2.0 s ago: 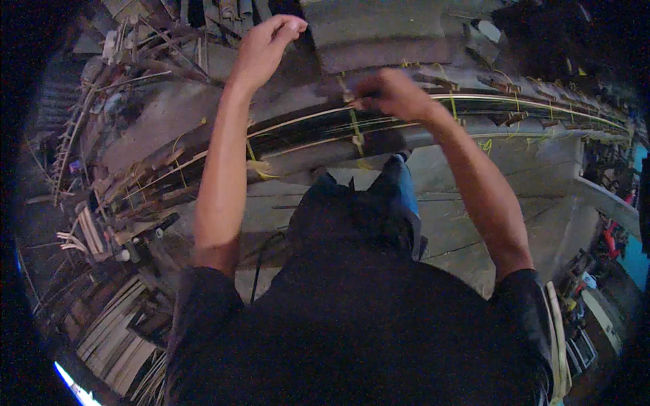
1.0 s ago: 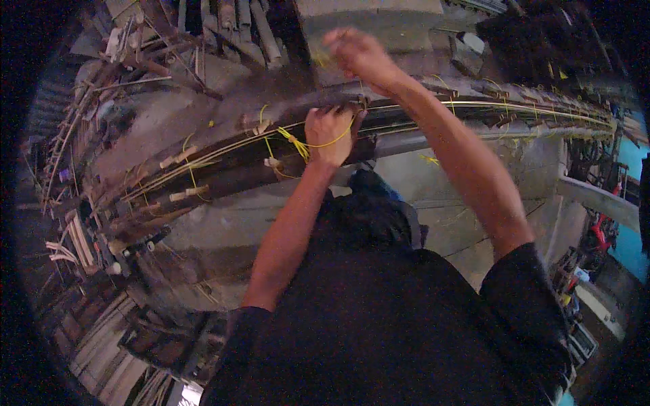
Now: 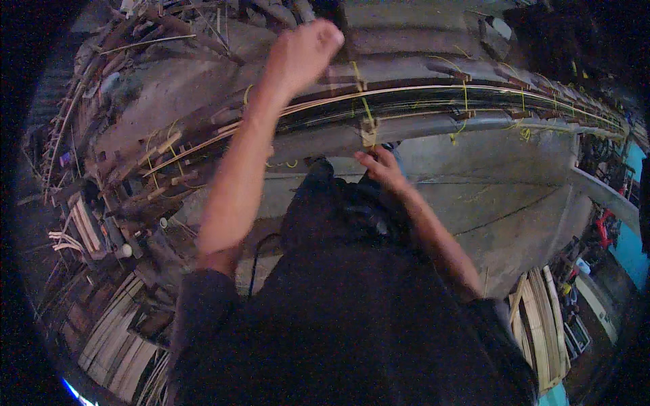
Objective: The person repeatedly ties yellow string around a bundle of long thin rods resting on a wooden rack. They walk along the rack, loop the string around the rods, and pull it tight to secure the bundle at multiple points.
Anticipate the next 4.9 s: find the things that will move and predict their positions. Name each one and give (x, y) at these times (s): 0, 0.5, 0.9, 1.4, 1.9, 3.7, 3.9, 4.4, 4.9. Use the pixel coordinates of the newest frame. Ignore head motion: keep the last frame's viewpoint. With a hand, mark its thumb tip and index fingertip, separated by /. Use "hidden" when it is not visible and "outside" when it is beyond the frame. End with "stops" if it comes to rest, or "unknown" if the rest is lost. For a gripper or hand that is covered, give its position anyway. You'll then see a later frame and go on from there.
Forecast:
yellow string: (365, 104) (326, 87) (359, 134) (357, 106) (316, 117) hidden hidden hidden hidden
yellow string: hidden hidden hidden (175, 173) (175, 173) (253, 136) (277, 131) (266, 133) (254, 136)
yellow string: hidden hidden hidden hidden (145, 193) (145, 193) (145, 193) (179, 148) (191, 176)
left hand: (345, 34)/(334, 32) (356, 102)/(351, 98) (376, 90)/(370, 102) (183, 23)/(185, 23) (128, 118)/(139, 104) (257, 61)/(259, 75) (184, 78)/(190, 74) (204, 154)/(205, 151) (169, 143)/(180, 142)
right hand: (364, 166)/(360, 159) (318, 54)/(323, 47) (333, 193)/(327, 185) (336, 204)/(329, 194) (287, 192)/(291, 185) (251, 210)/(238, 200) (224, 217)/(229, 207) (167, 115)/(169, 106) (198, 215)/(198, 208)

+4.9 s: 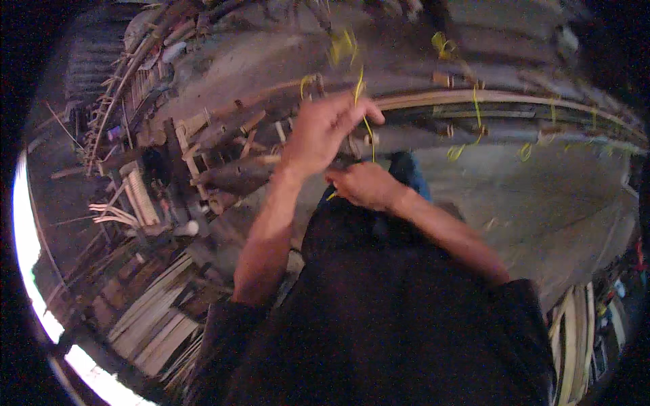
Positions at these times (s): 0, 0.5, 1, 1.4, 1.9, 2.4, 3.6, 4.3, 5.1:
long thin bamboo strip: hidden hidden hidden hidden hidden hidden (584, 244) hidden (619, 141)
yellow string: (370, 132) (363, 116) (363, 116) (363, 116) hidden hidden hidden hidden hidden
yellow string: (310, 126) (310, 126) (289, 112) (312, 140) (303, 125) hidden hidden hidden hidden
left hand: (364, 82)/(366, 87) (311, 34)/(305, 39) (315, 120)/(313, 116) (298, 116)/(302, 116) (303, 39)/(298, 43) (510, 86)/(509, 75) (541, 182)/(552, 165) (559, 175)/(549, 173) (495, 161)/(495, 150)
right hand: (344, 183)/(343, 174) (342, 202)/(336, 182) (242, 86)/(246, 71) (305, 197)/(299, 191) (324, 200)/(319, 184) (462, 225)/(462, 223) (578, 240)/(573, 238) unknown

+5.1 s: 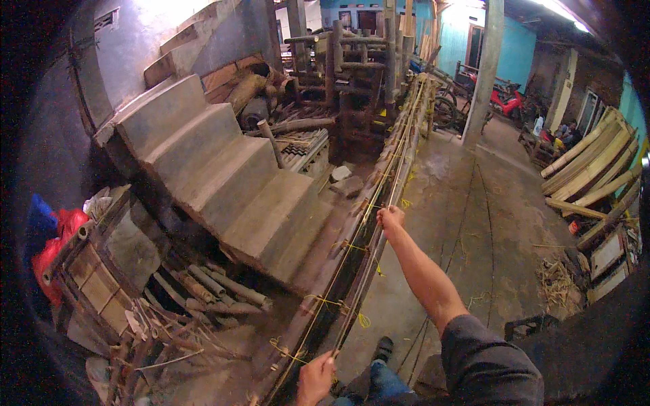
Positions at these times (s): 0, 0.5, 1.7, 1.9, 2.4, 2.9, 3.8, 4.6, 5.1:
long thin bamboo strip: (384, 218) (362, 185) (362, 185) (362, 185) (362, 185) (415, 85) (421, 75) (417, 85) (416, 84)
left hand: (333, 362)/(333, 355) (276, 365)/(274, 365) (451, 112)/(454, 112) (448, 118)/(450, 119) (441, 94)/(441, 95) (416, 87)/(413, 87) (417, 78)/(416, 81) (415, 86)/(414, 87) (416, 85)/(416, 88)
right hand: (385, 209)/(385, 208) (434, 362)/(438, 362) (480, 239)/(481, 244) (465, 208)/(466, 212) (454, 120)/(454, 124) (425, 86)/(424, 86) (419, 72)/(419, 72) (429, 87)/(427, 88) (403, 81)/(404, 83)

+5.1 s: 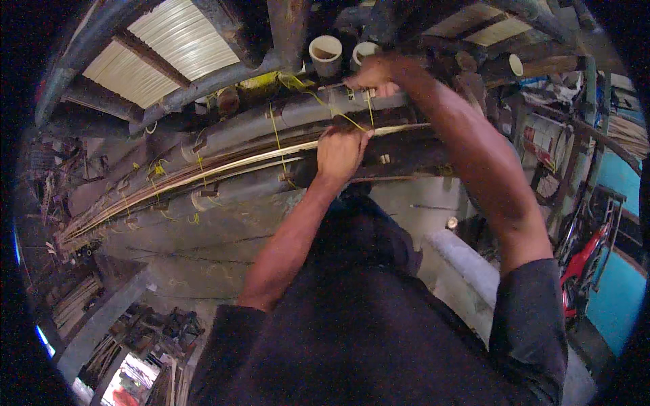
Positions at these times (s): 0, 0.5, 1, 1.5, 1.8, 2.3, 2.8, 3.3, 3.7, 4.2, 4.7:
long thin bamboo strip: (223, 167) (221, 173) (221, 173) (221, 173) (251, 167) (241, 159) (173, 184) (173, 184) (173, 182) (160, 196) (160, 196)
yellow string: (368, 117) (369, 152) (361, 133) (354, 130) stops
yellow string: (449, 119) (449, 119) (449, 119) (443, 118) (450, 116) (465, 113) (437, 106) (432, 127) (432, 127) (432, 127) hidden
yellow string: (278, 144) (278, 144) (278, 144) (278, 144) (278, 144) (278, 144) (266, 153) (256, 161) (264, 143) (257, 153) (277, 173)
left hand: (368, 134)/(358, 137) (365, 120)/(361, 125) (366, 71)/(344, 71) (392, 84)/(380, 77) (425, 120)/(421, 116) (431, 104)/(427, 107) (384, 31)/(375, 40) (252, 128)/(255, 114) (274, 154)/(270, 152) (243, 83)/(249, 97) (213, 102)/(221, 96)
right hand: (341, 69)/(361, 74) (344, 201)/(348, 202) (425, 225)/(429, 214) (423, 178)/(419, 177) (450, 113)/(436, 97) (424, 179)/(419, 172) (517, 227)/(517, 222) (279, 202)/(280, 195) (243, 83)/(255, 77) (254, 229)/(261, 225) (276, 169)/(274, 166)

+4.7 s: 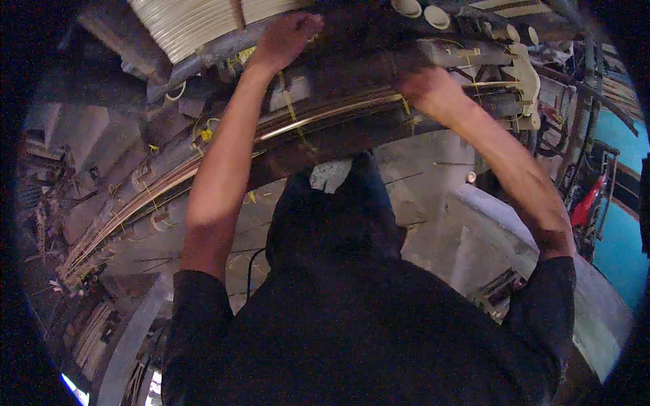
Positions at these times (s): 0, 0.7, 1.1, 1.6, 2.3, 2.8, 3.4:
long thin bamboo strip: (188, 173) (183, 186) (180, 189) (174, 194) (174, 194) (161, 195) (198, 178)
yellow string: (295, 117) (266, 127) (287, 131) (293, 129) (313, 105) stops
yellow string: hidden (208, 173) (208, 173) (220, 170) (238, 166) (224, 139) (237, 148)
left hand: (319, 24)/(312, 25) (297, 132)/(290, 127) (289, 133)/(284, 134) (204, 69)/(218, 67) (221, 141)/(219, 128) (232, 159)/(230, 156) (222, 65)/(229, 73)
right hand: (407, 101)/(400, 98) (197, 104)/(205, 94) (282, 151)/(284, 149) (315, 168)/(310, 157) (266, 210)/(269, 206) (195, 110)/(192, 101) (257, 222)/(256, 217)

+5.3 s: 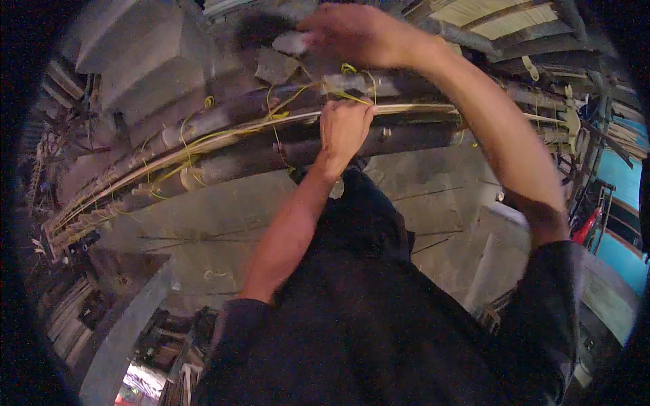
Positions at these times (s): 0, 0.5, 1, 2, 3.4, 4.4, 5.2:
long thin bamboo strip: (289, 120) (269, 132) (269, 132) (269, 132) (269, 132) (206, 154) (146, 176)
yellow string: (361, 101) (365, 119) (362, 103) (340, 112) hidden hidden hidden
yellow string: (276, 137) (276, 137) (276, 137) (288, 137) (261, 131) (261, 131) hidden
left hand: (369, 109)/(361, 109) (372, 67)/(369, 81) (278, 18)/(277, 11) (235, 71)/(220, 47) (249, 128)/(251, 115) (187, 160)/(186, 159) (131, 162)/(145, 158)
right hand: (332, 54)/(331, 44) (334, 186)/(329, 178) (367, 235)/(359, 201) (274, 196)/(276, 192) (297, 234)/(295, 210) (177, 188)/(176, 184) (161, 222)/(163, 215)

